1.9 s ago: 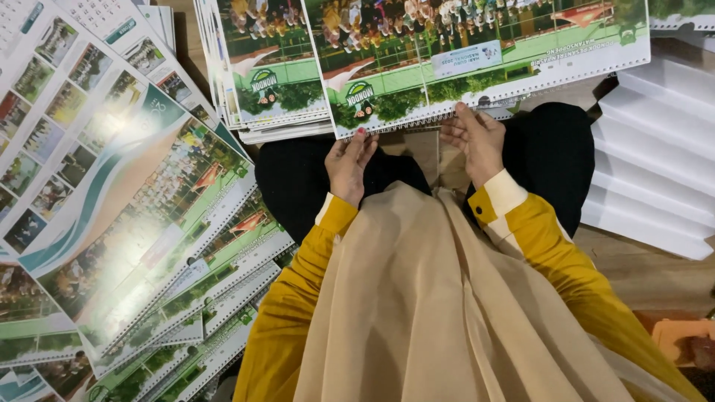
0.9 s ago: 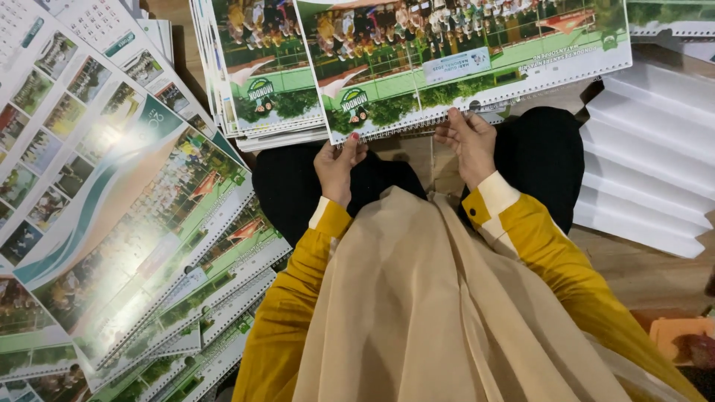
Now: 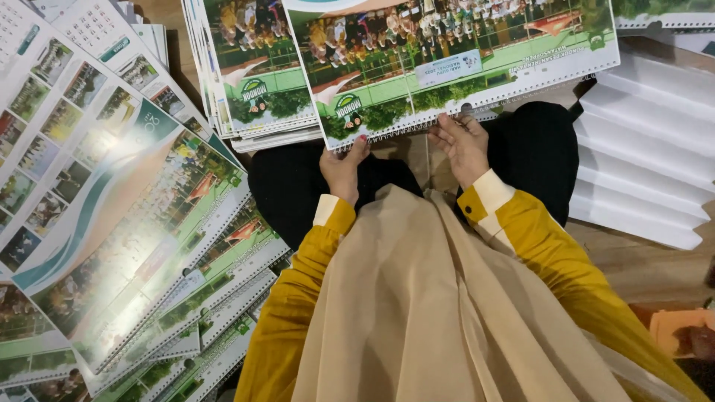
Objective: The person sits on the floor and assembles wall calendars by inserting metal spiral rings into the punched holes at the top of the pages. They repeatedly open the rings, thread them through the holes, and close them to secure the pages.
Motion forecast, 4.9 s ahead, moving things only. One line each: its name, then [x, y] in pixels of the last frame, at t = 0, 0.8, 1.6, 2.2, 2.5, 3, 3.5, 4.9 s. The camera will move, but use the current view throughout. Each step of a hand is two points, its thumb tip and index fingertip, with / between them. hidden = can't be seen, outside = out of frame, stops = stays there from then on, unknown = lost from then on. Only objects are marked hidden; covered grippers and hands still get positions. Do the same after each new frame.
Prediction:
white metal spiral binding wire: [397, 133] [394, 135] [399, 133] [397, 158] [405, 155] [416, 147] [405, 149] [403, 134]
left hand: [363, 137]/[352, 136] [381, 132]/[372, 145] [360, 135]/[353, 148] [368, 158]/[366, 152] [375, 155]/[372, 151] [388, 155]/[382, 146] [393, 150]/[391, 145] [363, 141]/[363, 150]
right hand: [441, 113]/[452, 119] [441, 113]/[451, 118] [448, 108]/[452, 119] [440, 133]/[444, 133] [447, 137]/[450, 127] [452, 147]/[452, 140] [441, 149]/[440, 138] [453, 112]/[454, 123]

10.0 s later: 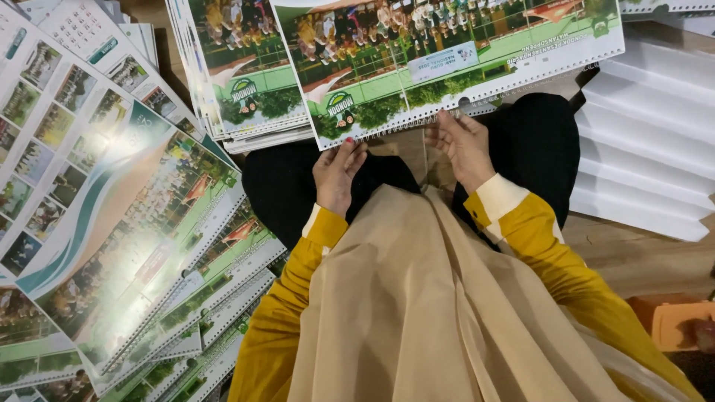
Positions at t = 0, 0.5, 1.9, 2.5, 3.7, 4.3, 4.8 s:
right hand: [439, 110]/[446, 120] [440, 105]/[444, 116] [426, 116]/[429, 122] stops

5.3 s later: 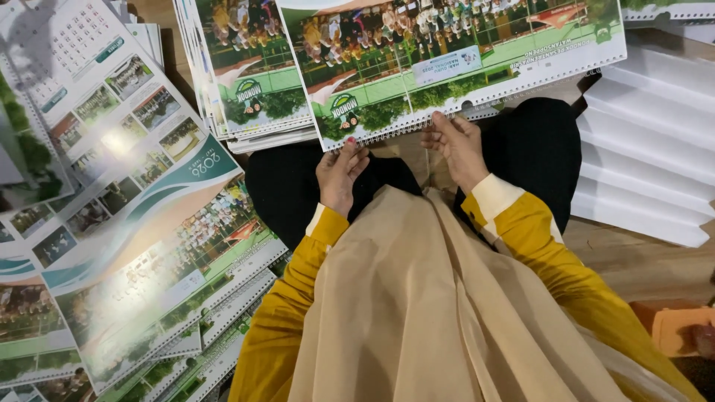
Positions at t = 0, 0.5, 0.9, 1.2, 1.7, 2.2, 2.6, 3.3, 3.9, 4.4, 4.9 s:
white metal spiral binding wire: [391, 133] [390, 137] [390, 142] [392, 150] [391, 159] [419, 181] [418, 181] [419, 157] [390, 139] [392, 133] [392, 133]
left hand: [352, 141]/[350, 149] [357, 149]/[350, 146] [343, 142]/[347, 149] [338, 147]/[338, 146] [331, 152]/[324, 140] [324, 155]/[313, 139] [324, 155]/[314, 140] [394, 178]/[395, 170] [358, 153]/[359, 151] [354, 143]/[352, 153] [356, 141]/[353, 152]
right hand: [434, 114]/[437, 125] [434, 118]/[440, 122] [433, 115]/[434, 120] [436, 118]/[436, 123] [443, 116]/[441, 121] [463, 111]/[463, 113] [460, 110]/[461, 113] [457, 118]/[455, 125] [440, 118]/[442, 123] [438, 112]/[440, 124] [437, 112]/[441, 125]

